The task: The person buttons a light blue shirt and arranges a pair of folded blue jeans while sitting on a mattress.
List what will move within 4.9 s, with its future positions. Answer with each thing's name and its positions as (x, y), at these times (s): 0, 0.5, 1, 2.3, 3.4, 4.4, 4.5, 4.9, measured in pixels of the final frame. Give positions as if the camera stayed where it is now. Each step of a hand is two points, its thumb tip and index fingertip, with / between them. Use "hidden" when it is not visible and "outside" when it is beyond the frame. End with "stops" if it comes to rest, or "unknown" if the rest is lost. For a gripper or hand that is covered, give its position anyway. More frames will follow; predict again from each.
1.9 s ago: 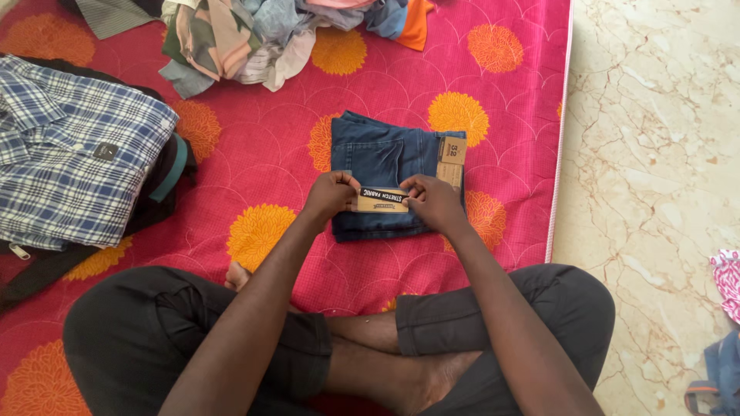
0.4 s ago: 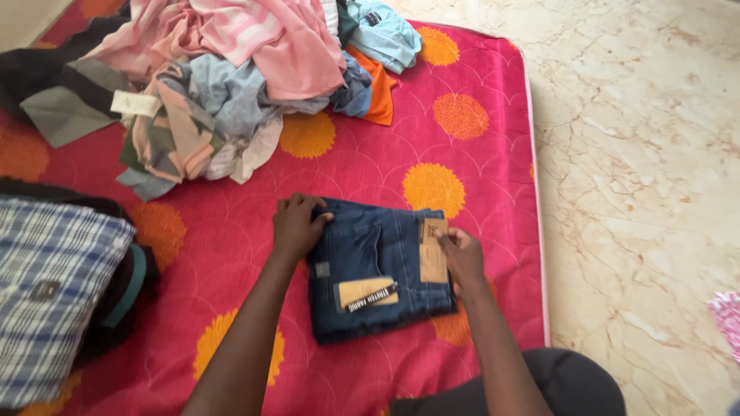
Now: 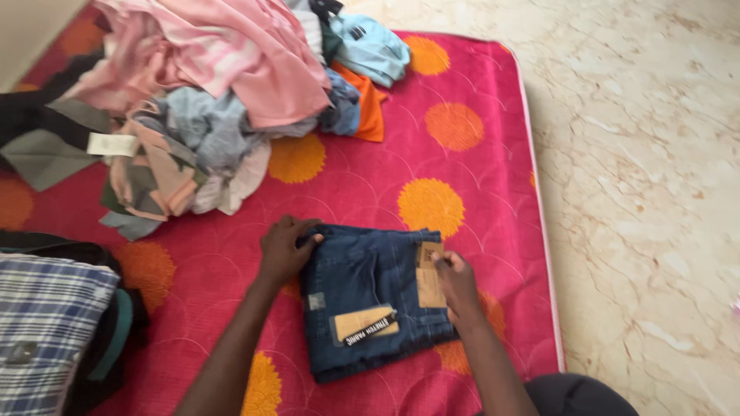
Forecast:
folded dark blue jeans: (375, 298) (380, 302) (375, 307) (375, 299) (381, 311) (386, 341) (384, 337) (387, 345)
left hand: (322, 238)/(319, 222) (325, 229)/(316, 230) (309, 253)/(303, 236) (372, 296)/(363, 253) (329, 341)/(291, 325) (375, 336)/(355, 296) (370, 331)/(350, 291) (361, 358)/(347, 303)
right hand: (434, 255)/(430, 259) (446, 260)/(441, 263) (439, 257)/(433, 262) (414, 273)/(419, 249) (454, 295)/(479, 280) (399, 319)/(416, 277) (397, 314)/(415, 272) (415, 323)/(425, 271)

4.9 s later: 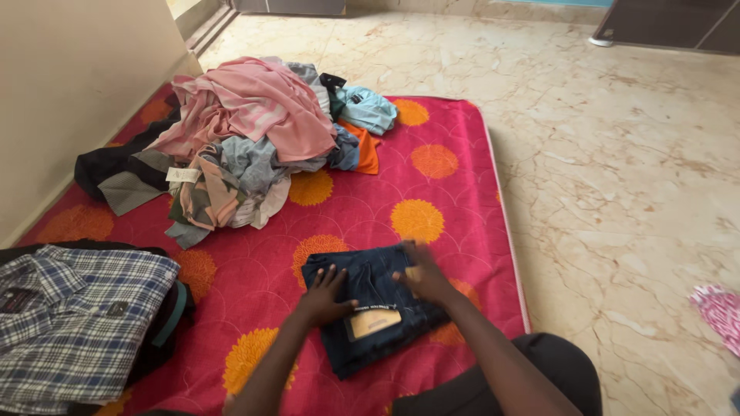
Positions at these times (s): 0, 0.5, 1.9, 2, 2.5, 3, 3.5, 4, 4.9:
folded dark blue jeans: (376, 304) (374, 302) (296, 270) (264, 289) (56, 280) (54, 324) (46, 328) stops
left hand: (355, 309)/(342, 271) (297, 334)/(284, 324) (193, 289)/(196, 274) (142, 285)/(143, 281) outside outside (335, 348)/(330, 291) (354, 360)/(359, 337) (255, 319)/(247, 304)
right hand: (394, 273)/(402, 242) (404, 288)/(404, 285) (325, 310)/(302, 301) (279, 321)/(266, 312) (3, 315)/(28, 300) (152, 395)/(153, 392) (369, 323)/(368, 308) (362, 345)/(360, 330) (260, 173)/(263, 182)

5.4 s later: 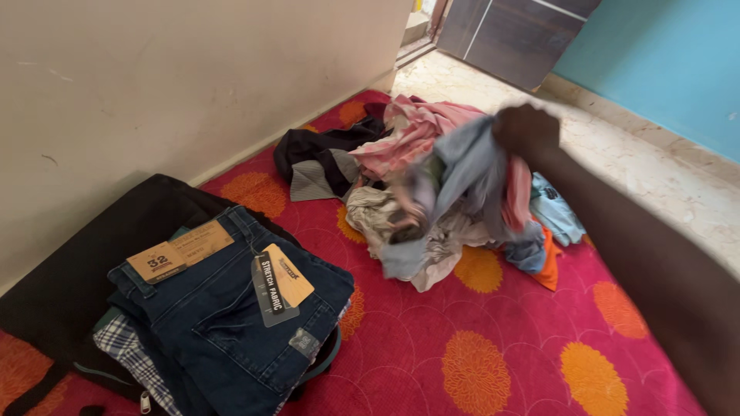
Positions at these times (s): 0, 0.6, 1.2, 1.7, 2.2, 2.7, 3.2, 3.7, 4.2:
light blue button-up shirt: (462, 173) (590, 41) (555, 289) outside outside outside outside outside outside
left hand: outside/(402, 385) outside/(449, 368) (488, 409)/(451, 347) outside/(462, 411) outside outside outside outside outside
right hand: (502, 124)/(509, 129) outside outside outside outside outside outside outside outside

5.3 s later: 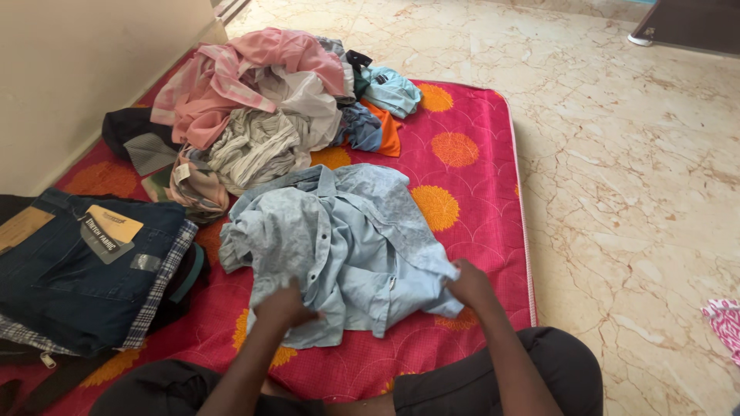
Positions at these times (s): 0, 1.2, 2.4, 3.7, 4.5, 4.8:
light blue button-up shirt: (341, 252) (366, 258) (362, 262) (354, 260) stops
left hand: (323, 318)/(293, 279) (210, 290)/(197, 277) (211, 273)/(205, 276) (187, 241)/(181, 238) (192, 247)/(184, 242) (192, 247)/(185, 243)
right hand: (445, 279)/(453, 262) (548, 266)/(559, 265) (544, 258)/(557, 260) (470, 305)/(489, 308) (470, 322)/(455, 327) (467, 330)/(454, 327)

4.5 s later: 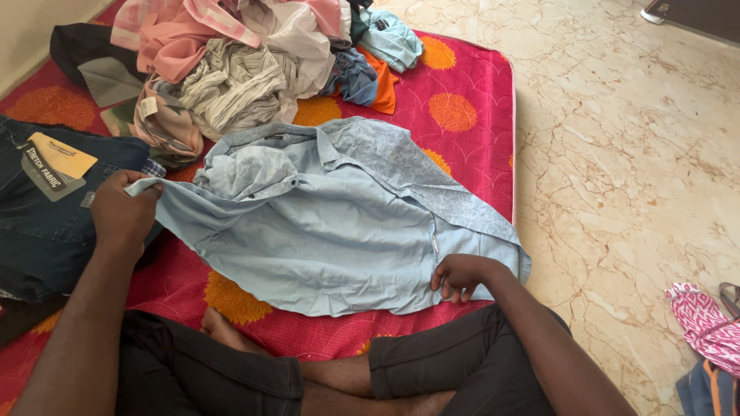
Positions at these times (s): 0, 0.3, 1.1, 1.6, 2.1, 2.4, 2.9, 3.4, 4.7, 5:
left hand: (160, 186)/(151, 180) (160, 187)/(152, 182) (162, 187)/(154, 181) (165, 186)/(157, 181) (166, 189)/(160, 185) (173, 194)/(162, 189) (276, 245)/(279, 217) (319, 307)/(294, 271) (355, 274)/(338, 276) (356, 268)/(349, 266)
right hand: (453, 287)/(437, 290) (449, 293)/(436, 290) (448, 273)/(434, 269) (440, 253)/(453, 265) (503, 219)/(505, 218) (517, 268)/(522, 267) (465, 220)/(458, 209) (389, 294)/(397, 282) (365, 266)/(366, 271) (381, 314)/(388, 312)

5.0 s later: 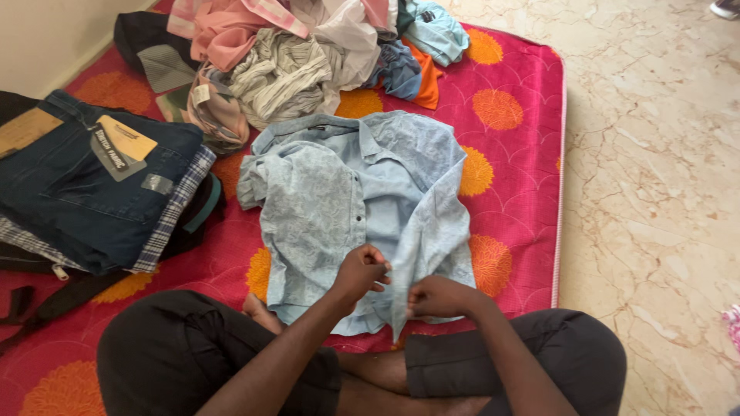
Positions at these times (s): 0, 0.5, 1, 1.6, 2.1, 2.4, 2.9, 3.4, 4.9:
left hand: (389, 266)/(382, 263) (394, 270)/(392, 261) (415, 303)/(422, 282) (422, 329)/(433, 314) (423, 292)/(429, 295) (421, 292)/(426, 287) (430, 283)/(428, 290) (422, 278)/(414, 284) (401, 250)/(397, 245)
right hand: (410, 314)/(418, 312) (407, 267)/(415, 261) (417, 248)/(458, 215) (437, 254)/(450, 226) (451, 212)/(451, 196) (423, 250)/(437, 253) (422, 254)/(416, 248) (422, 251)/(419, 242) (414, 239)/(416, 247)

